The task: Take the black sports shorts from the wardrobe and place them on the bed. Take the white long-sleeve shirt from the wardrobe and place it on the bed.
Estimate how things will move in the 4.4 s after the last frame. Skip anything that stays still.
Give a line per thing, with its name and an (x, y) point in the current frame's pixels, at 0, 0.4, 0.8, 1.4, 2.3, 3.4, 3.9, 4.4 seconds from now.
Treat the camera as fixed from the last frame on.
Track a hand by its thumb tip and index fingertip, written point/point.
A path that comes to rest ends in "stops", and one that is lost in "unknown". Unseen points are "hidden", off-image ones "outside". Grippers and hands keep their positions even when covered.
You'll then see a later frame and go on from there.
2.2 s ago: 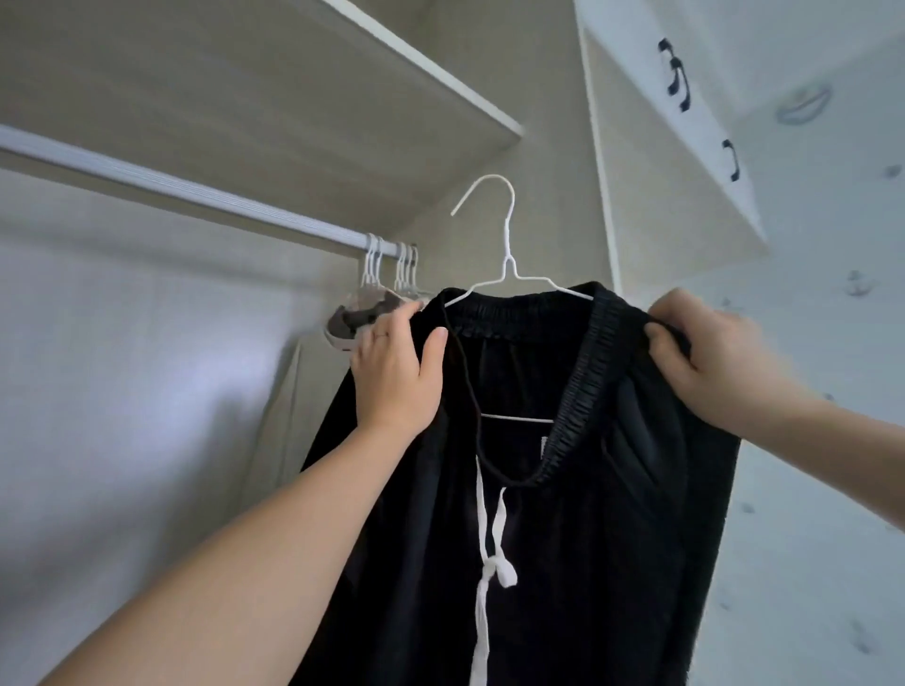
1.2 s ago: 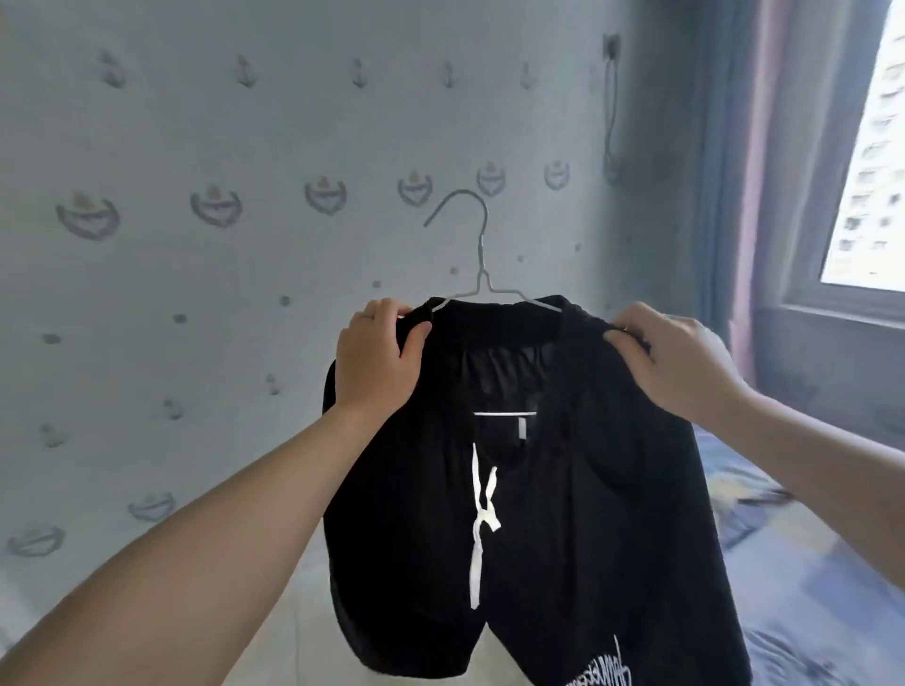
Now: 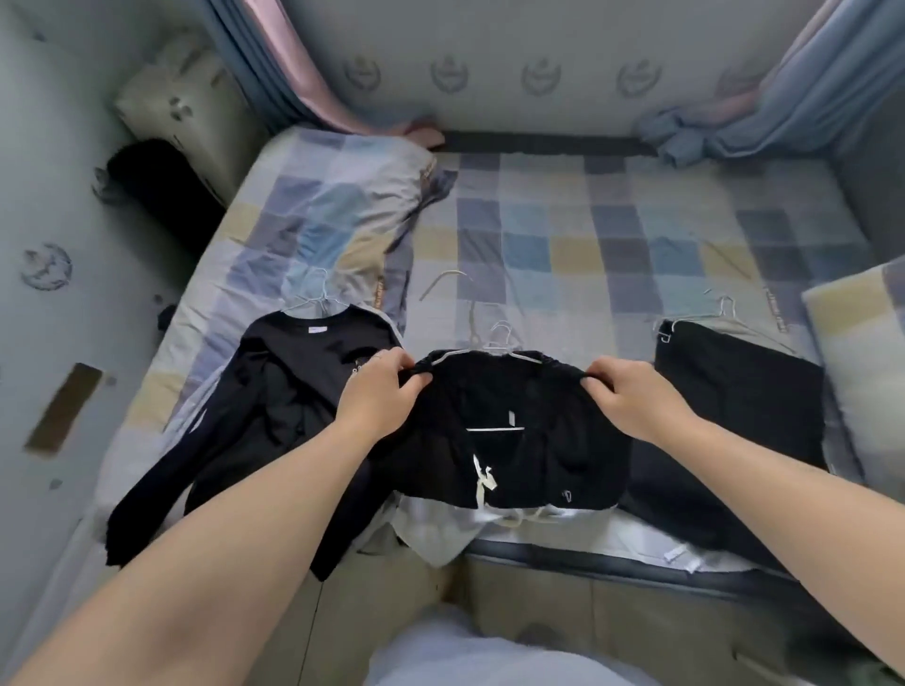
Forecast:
left hand: (426, 372)/(412, 373) (442, 368)/(431, 367) (472, 354)/(463, 354) (497, 370)/(485, 350) (530, 430)/(542, 387) unknown
right hand: (586, 380)/(588, 390) (558, 382)/(558, 393) (567, 365)/(567, 367) (554, 383)/(562, 367) (579, 469)/(613, 437) unknown

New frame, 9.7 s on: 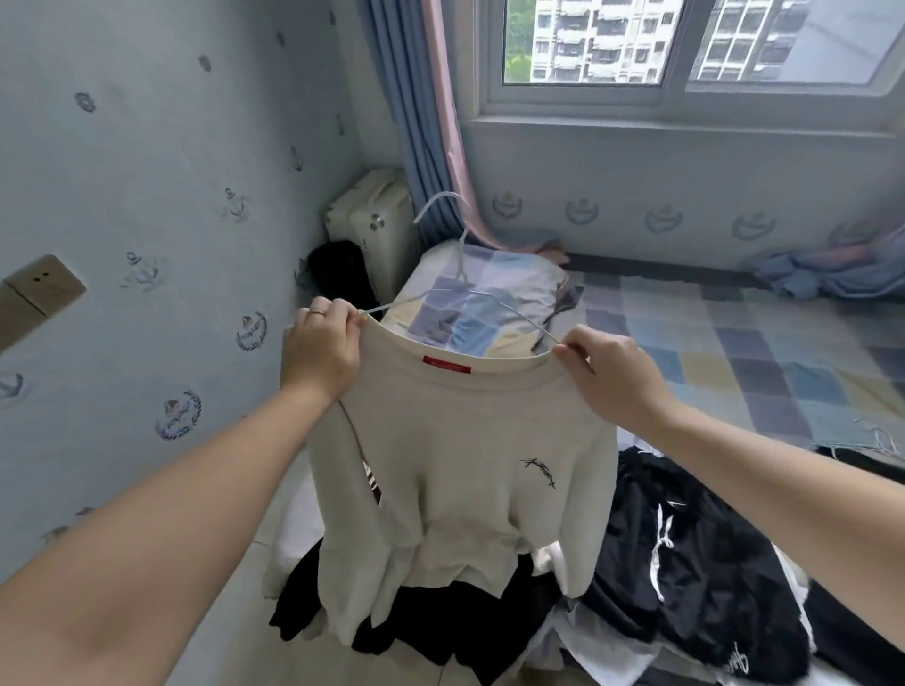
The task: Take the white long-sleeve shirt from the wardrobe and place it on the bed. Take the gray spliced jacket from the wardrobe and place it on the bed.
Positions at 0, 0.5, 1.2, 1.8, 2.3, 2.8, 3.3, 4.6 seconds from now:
left hand: (353, 315)/(346, 321) (412, 349)/(405, 356) (435, 379)/(430, 383) (449, 386)/(442, 369) (477, 413)/(481, 385) (620, 542)/(645, 497) outside unknown
right hand: (560, 344)/(569, 357) (541, 360)/(548, 371) (514, 391)/(520, 392) (489, 388)/(505, 376) (522, 419)/(560, 402) (666, 615)/(746, 618) unknown

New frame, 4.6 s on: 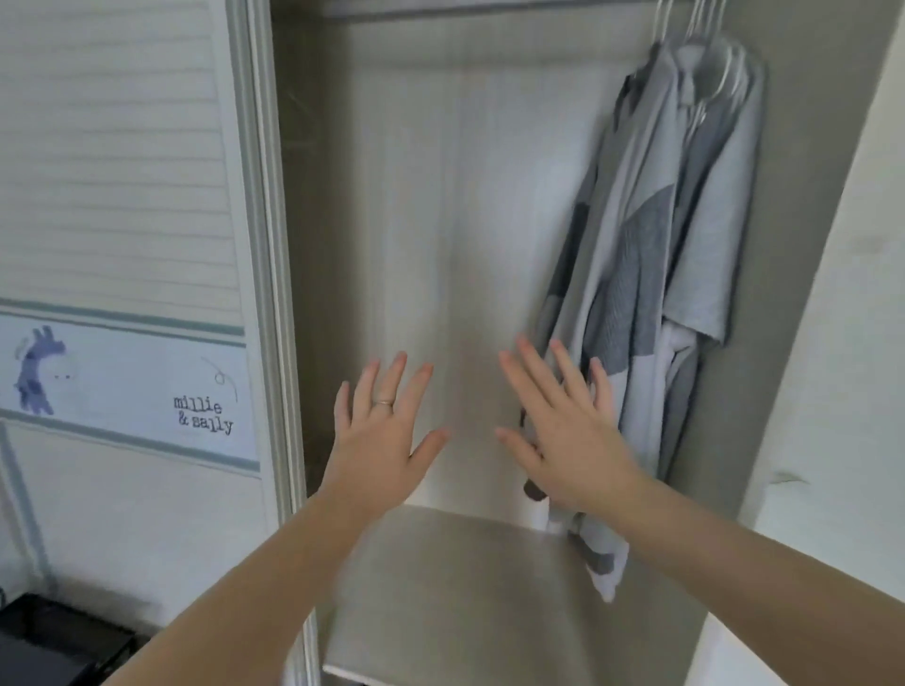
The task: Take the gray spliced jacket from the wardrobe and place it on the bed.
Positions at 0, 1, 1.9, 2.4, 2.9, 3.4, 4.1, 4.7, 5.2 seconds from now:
gray spliced jacket on hanger: (615, 304) (615, 304) (595, 198) (582, 180) (605, 193) outside hidden hidden hidden
left hand: (445, 425)/(426, 364) (594, 161)/(586, 126) (630, 143)/(620, 134) (622, 118)/(607, 100) (612, 88)/(591, 66) outside/(869, 4) unknown
right hand: (500, 427)/(509, 354) (630, 47)/(650, 15) (656, 66)/(654, 67) (655, 18)/(663, 24) outside unknown

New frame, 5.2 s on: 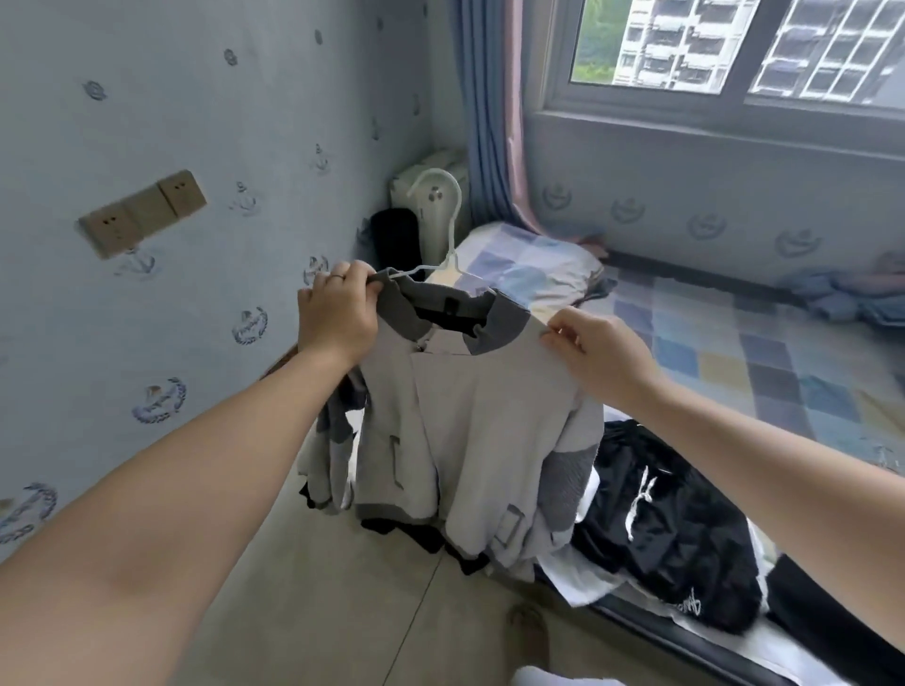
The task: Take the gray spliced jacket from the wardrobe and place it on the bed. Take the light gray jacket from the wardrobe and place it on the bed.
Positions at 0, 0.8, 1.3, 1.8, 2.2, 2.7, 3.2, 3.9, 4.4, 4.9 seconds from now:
gray spliced jacket on hanger: (455, 424) (487, 379) (475, 399) (476, 421) (476, 410) (476, 410) (476, 410) (476, 410) hidden hidden
left hand: (370, 279)/(365, 280) (457, 275)/(454, 278) (461, 307)/(458, 311) (474, 335)/(470, 329) (482, 349)/(481, 333) (494, 334)/(499, 317) (576, 404)/(595, 381) outside unknown
right hand: (551, 334)/(552, 337) (568, 308)/(565, 310) (545, 329)/(544, 334) (517, 355)/(529, 353) (508, 354)/(523, 345) (520, 337)/(550, 334) (600, 422)/(649, 429) outside unknown

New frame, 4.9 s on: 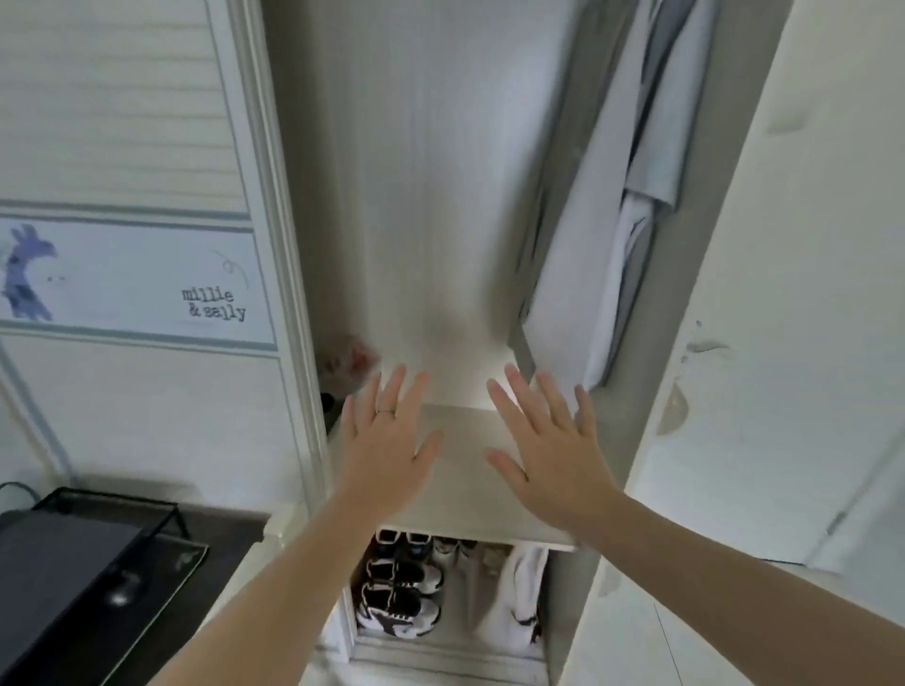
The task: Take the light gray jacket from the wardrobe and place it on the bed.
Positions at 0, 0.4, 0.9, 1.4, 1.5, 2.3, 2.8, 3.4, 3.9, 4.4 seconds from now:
light gray zip jacket on hanger: (580, 212) (580, 212) (580, 212) (580, 212) (580, 212) (609, 116) (593, 103) (694, 62) outside hidden
left hand: (440, 424)/(420, 368) (503, 185)/(492, 126) (555, 88)/(547, 39) (580, 42)/(569, 7) (585, 36)/(573, 2) (597, 19)/(590, 13) (566, 0)/outside outside outside unknown
right hand: (489, 450)/(497, 389) (548, 201)/(557, 132) outside outside outside outside outside outside unknown

